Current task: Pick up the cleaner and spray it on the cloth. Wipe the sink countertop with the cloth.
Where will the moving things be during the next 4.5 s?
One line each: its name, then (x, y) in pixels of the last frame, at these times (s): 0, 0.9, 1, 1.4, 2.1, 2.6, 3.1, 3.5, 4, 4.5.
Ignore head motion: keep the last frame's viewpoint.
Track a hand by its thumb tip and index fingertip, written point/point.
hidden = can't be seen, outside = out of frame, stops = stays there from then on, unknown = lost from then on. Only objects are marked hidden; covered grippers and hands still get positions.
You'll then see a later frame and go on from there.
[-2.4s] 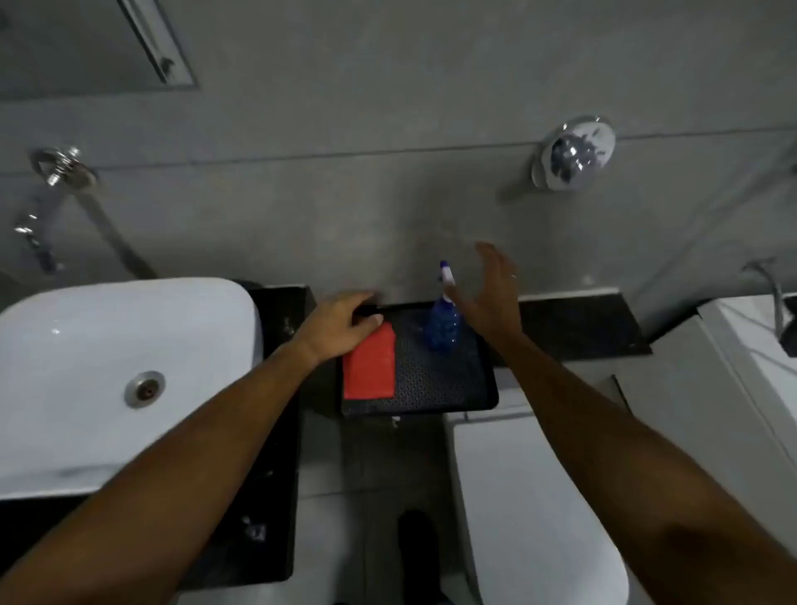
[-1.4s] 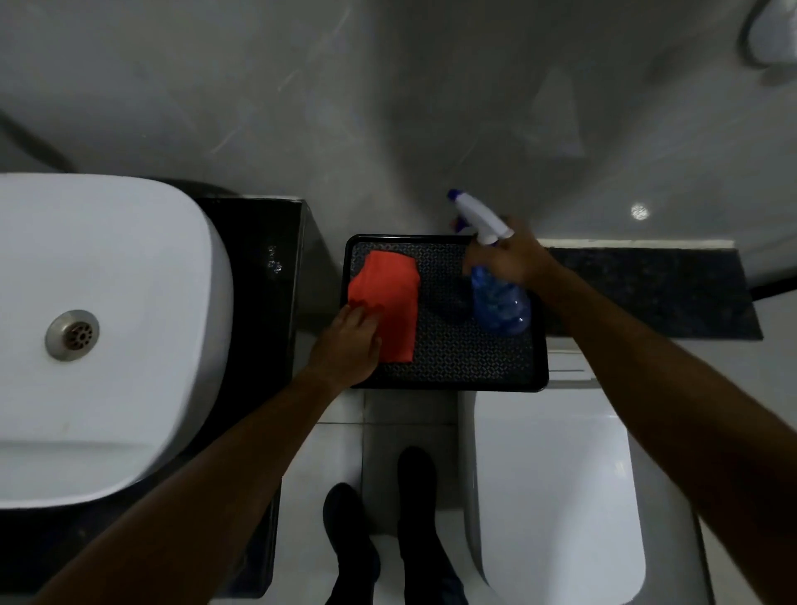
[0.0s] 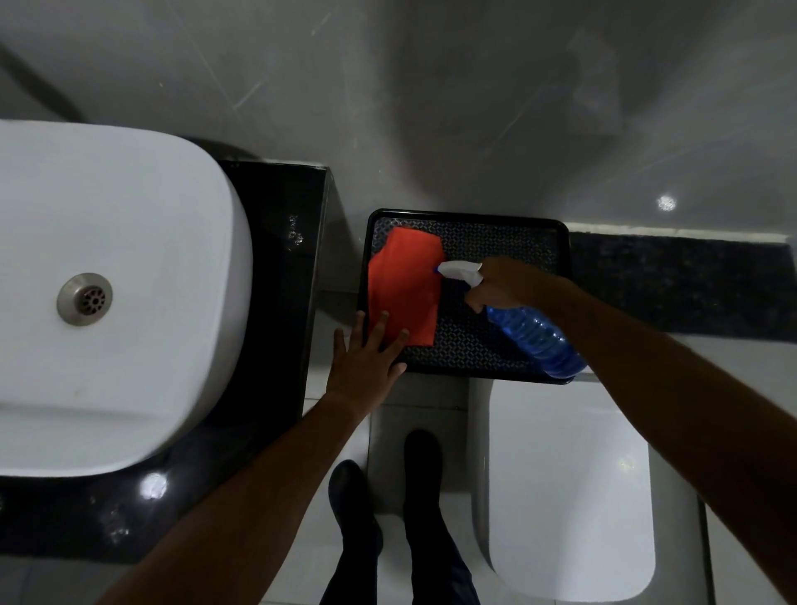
blue spray bottle: (523, 327) (533, 334) (535, 342) (539, 350) (532, 322) (508, 257) (518, 247) stops
red cloth: (406, 286) (406, 286) (406, 286) (406, 286) (406, 286) (406, 286) (406, 286) (406, 282) (405, 242) (281, 167)
left hand: (403, 362)/(403, 324) (404, 362)/(404, 324) (405, 362)/(405, 323) (405, 361)/(404, 324) (405, 361)/(403, 324) (407, 355)/(405, 326) (402, 355)/(404, 324) (405, 360)/(406, 324) (390, 309)/(383, 265) (233, 287)/(194, 224)
right hand: (475, 310)/(462, 292) (482, 315)/(471, 298) (481, 325)/(468, 314) (486, 332)/(488, 315) (482, 286)/(461, 245) (513, 224)/(522, 185) (464, 321)/(471, 327) (425, 276)/(445, 271) (402, 216)/(413, 193) (278, 221)/(261, 196)

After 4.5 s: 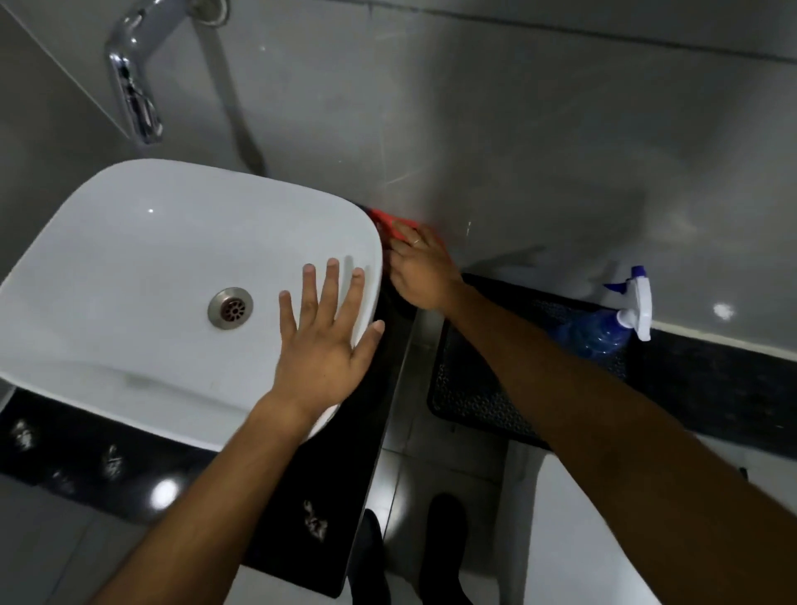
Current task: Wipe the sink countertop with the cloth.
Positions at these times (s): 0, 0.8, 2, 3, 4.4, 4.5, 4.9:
red cloth: (395, 228) (416, 270) (305, 518) (392, 344) (364, 419) (357, 440) (325, 501)
left hand: (377, 324)/(354, 269) (369, 319)/(351, 268) (282, 381)/(281, 326) (307, 395)/(312, 338) (325, 408)/(331, 344) (328, 406)/(334, 344) (322, 395)/(327, 338)
right hand: (394, 273)/(382, 251) (376, 308)/(359, 272) (282, 577)/(260, 537) (376, 372)/(375, 337) (338, 458)/(364, 417) (328, 484)/(356, 440) (300, 552)/(317, 498)

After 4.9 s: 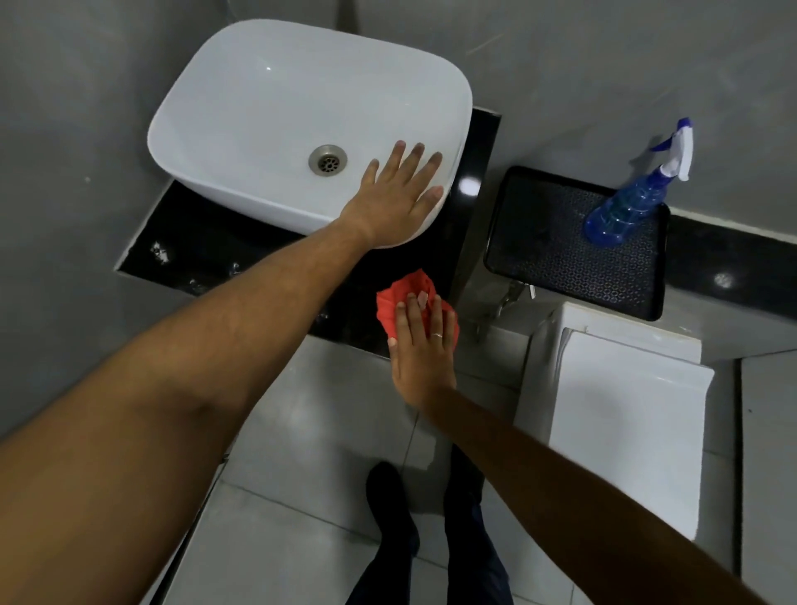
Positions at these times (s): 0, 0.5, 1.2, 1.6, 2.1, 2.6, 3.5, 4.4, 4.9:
red cloth: (412, 309) (388, 302) (396, 289) (398, 302) (333, 294) (264, 276) (182, 216) (258, 274) (166, 260)
left hand: (433, 191)/(432, 156) (398, 183)/(397, 150) (449, 283)/(411, 258) (430, 289)/(405, 259) (357, 292)/(348, 254) (289, 271)/(284, 237) (204, 204)/(204, 177) (287, 268)/(282, 234) (178, 251)/(165, 226)
right hand: (395, 341)/(406, 305) (389, 296)/(391, 274) (383, 196)/(376, 160) (384, 196)/(374, 159) (318, 207)/(305, 153) (236, 229)/(219, 169) (237, 226)/(221, 167) (237, 214)/(223, 166) (235, 213)/(221, 167)

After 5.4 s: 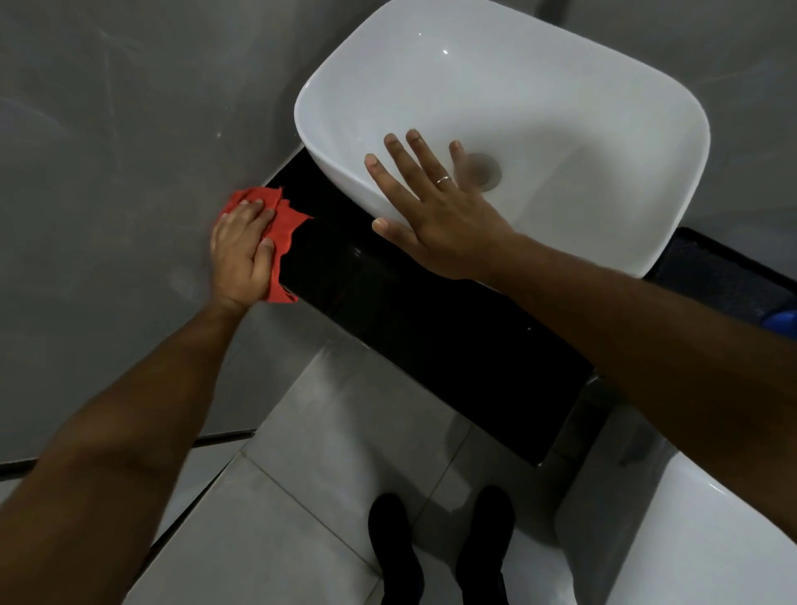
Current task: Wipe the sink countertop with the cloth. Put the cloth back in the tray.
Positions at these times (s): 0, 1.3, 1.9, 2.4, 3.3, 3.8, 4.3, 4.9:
red cloth: (268, 237) (506, 380) (500, 387) (528, 413) outside (785, 283) (760, 313) (708, 317)
left hand: (268, 239)/(267, 213) (541, 416)/(533, 364) (543, 216)/(549, 182) (616, 239)/(604, 198) outside/(796, 294) outside (722, 300)/(717, 302) (675, 313)/(675, 294)
right hand: (379, 221)/(377, 158) (397, 211)/(393, 153) (446, 442)/(478, 359) (507, 469)/(512, 404) (763, 315)/(787, 271) (786, 315)/outside outside/(779, 274) (731, 251)/(715, 232)

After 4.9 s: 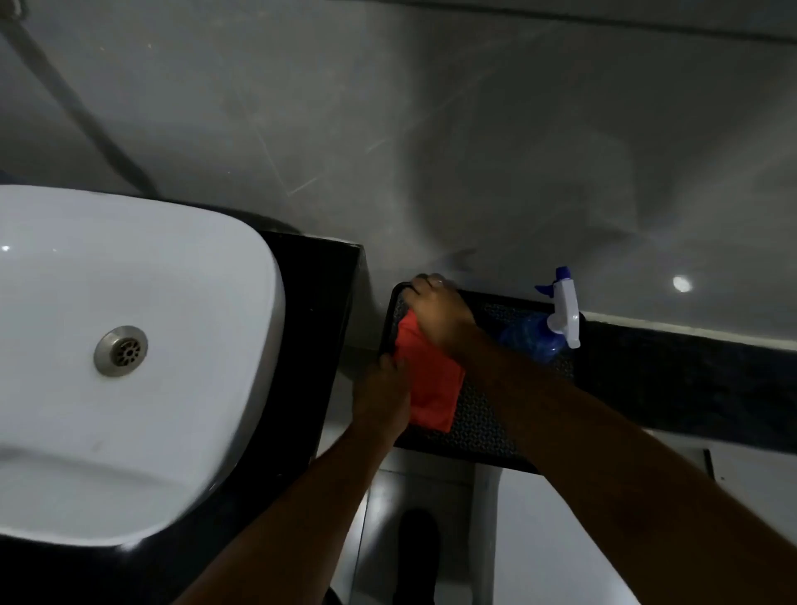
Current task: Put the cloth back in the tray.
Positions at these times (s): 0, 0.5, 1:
left hand: (398, 385)/(398, 362) (415, 421)/(423, 397) (423, 423)/(422, 407)
right hand: (424, 305)/(411, 288) (449, 322)/(445, 314) (439, 330)/(449, 322)

